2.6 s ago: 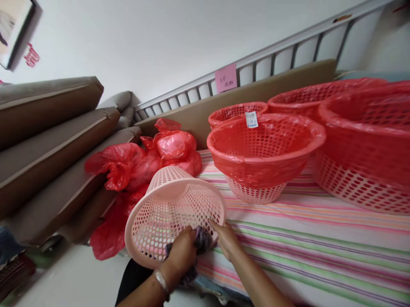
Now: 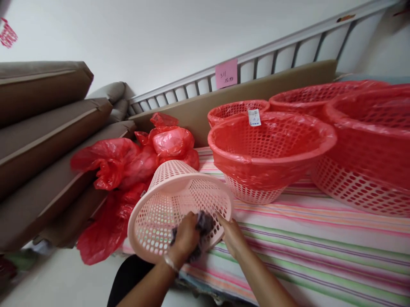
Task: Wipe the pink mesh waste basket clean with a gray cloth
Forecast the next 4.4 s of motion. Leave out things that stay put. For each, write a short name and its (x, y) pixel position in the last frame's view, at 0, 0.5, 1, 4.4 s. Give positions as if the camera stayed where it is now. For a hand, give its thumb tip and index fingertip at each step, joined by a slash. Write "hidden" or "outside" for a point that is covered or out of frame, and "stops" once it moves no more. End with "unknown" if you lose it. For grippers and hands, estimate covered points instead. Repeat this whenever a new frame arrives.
gray cloth: (201, 229) (185, 193) (189, 204) (197, 230)
left hand: (195, 227)/(200, 223) (188, 189)/(185, 187) (189, 202)/(188, 202) (191, 234)/(196, 231)

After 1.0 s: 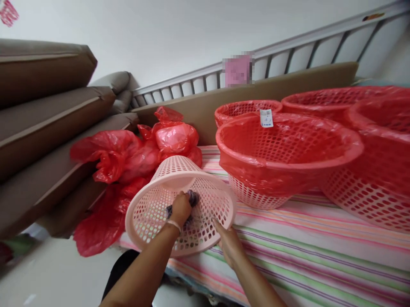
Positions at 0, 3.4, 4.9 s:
pink mesh waste basket: (181, 206) (184, 205) (190, 198)
gray cloth: (190, 203) (198, 231) (199, 199)
left hand: (190, 201)/(189, 201) (191, 235)/(196, 231) (197, 200)/(198, 198)
right hand: (212, 218)/(212, 214) (249, 258)/(243, 253) (223, 211)/(222, 206)

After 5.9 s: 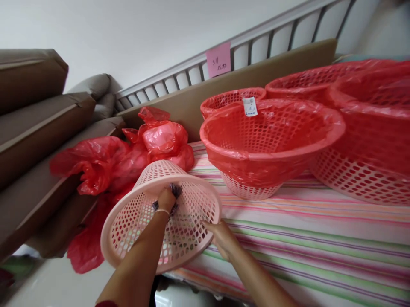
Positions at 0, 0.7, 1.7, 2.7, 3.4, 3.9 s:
pink mesh waste basket: (161, 216) (165, 219) (172, 212) (167, 213) (174, 213) (172, 212)
gray cloth: (174, 193) (194, 246) (182, 203) (179, 189) (181, 194) (184, 198)
left hand: (175, 194)/(172, 191) (185, 247)/(193, 239) (181, 204)/(181, 202) (180, 189)/(177, 187) unknown
right hand: (199, 221)/(197, 214) (206, 215)/(205, 209) stops

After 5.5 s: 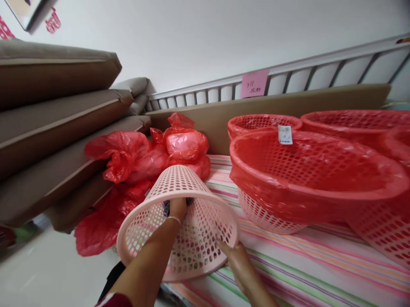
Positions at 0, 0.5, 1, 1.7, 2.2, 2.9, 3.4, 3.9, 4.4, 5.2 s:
pink mesh waste basket: (179, 223) (187, 219) (186, 220) (186, 218) (187, 219) (184, 213) (183, 220) (181, 215) (190, 219) (179, 213)
gray cloth: (168, 206) (203, 236) (195, 210) (203, 247) (203, 247) (193, 203) (201, 231) (189, 195) (204, 245) (189, 195)
left hand: (190, 197)/(188, 194) (197, 239)/(202, 234) (194, 208)/(195, 207) (195, 245)/(201, 243) (195, 245)/(200, 242) (195, 203)/(192, 201) (193, 231)/(199, 228) (192, 197)/(189, 193) (197, 245)/(202, 243) (191, 195)/(188, 190)
right hand: (215, 237)/(215, 233) (217, 235)/(218, 227) (217, 238)/(218, 227) (216, 236)/(216, 228) (221, 235)/(221, 229) (218, 232)/(218, 223) (217, 239)/(216, 230) (220, 229)/(218, 222) (223, 230)/(221, 225) (218, 231)/(217, 225)

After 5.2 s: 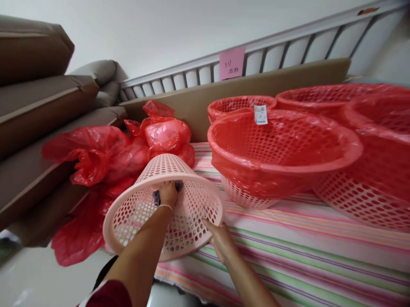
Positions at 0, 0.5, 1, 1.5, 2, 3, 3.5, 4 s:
pink mesh waste basket: (164, 207) (170, 208) (170, 208) (170, 205) (173, 208) (164, 207) (163, 215) (157, 220)
gray cloth: (176, 187) (188, 234) (189, 205) (181, 190) (192, 223) (162, 244) (167, 246) (177, 245)
left hand: (177, 187)/(175, 183) (179, 241)/(185, 234) (183, 203)/(187, 202) (183, 188)/(180, 186) (185, 230)/(191, 222) (132, 247)/(136, 233) (125, 256)/(129, 227) (122, 256)/(127, 226)
right hand: (203, 218)/(203, 212) (203, 221)/(204, 213) (202, 221)/(202, 212) (200, 219)/(202, 211) (201, 224)/(201, 214) (181, 258)/(185, 231) (174, 238)/(172, 227) (191, 242)/(181, 218)

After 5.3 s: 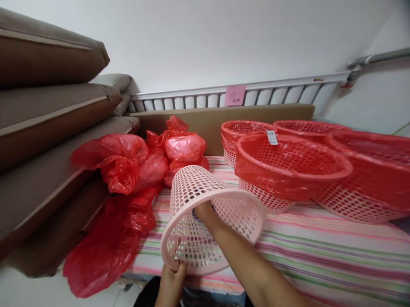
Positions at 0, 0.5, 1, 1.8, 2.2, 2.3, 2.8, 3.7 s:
pink mesh waste basket: (208, 220) (212, 215) (216, 214) (212, 215) (211, 212) (212, 213) (207, 221) (214, 216)
gray cloth: hidden (202, 251) (199, 247) (194, 239) (196, 211) (195, 222) (192, 254) (193, 231)
left hand: (183, 257)/(179, 236) (185, 245)/(184, 238) (173, 221)/(176, 227) (172, 227)/(177, 225) (173, 228)/(179, 220) (173, 228)/(180, 221) (163, 227)/(165, 211) (178, 241)/(183, 237)

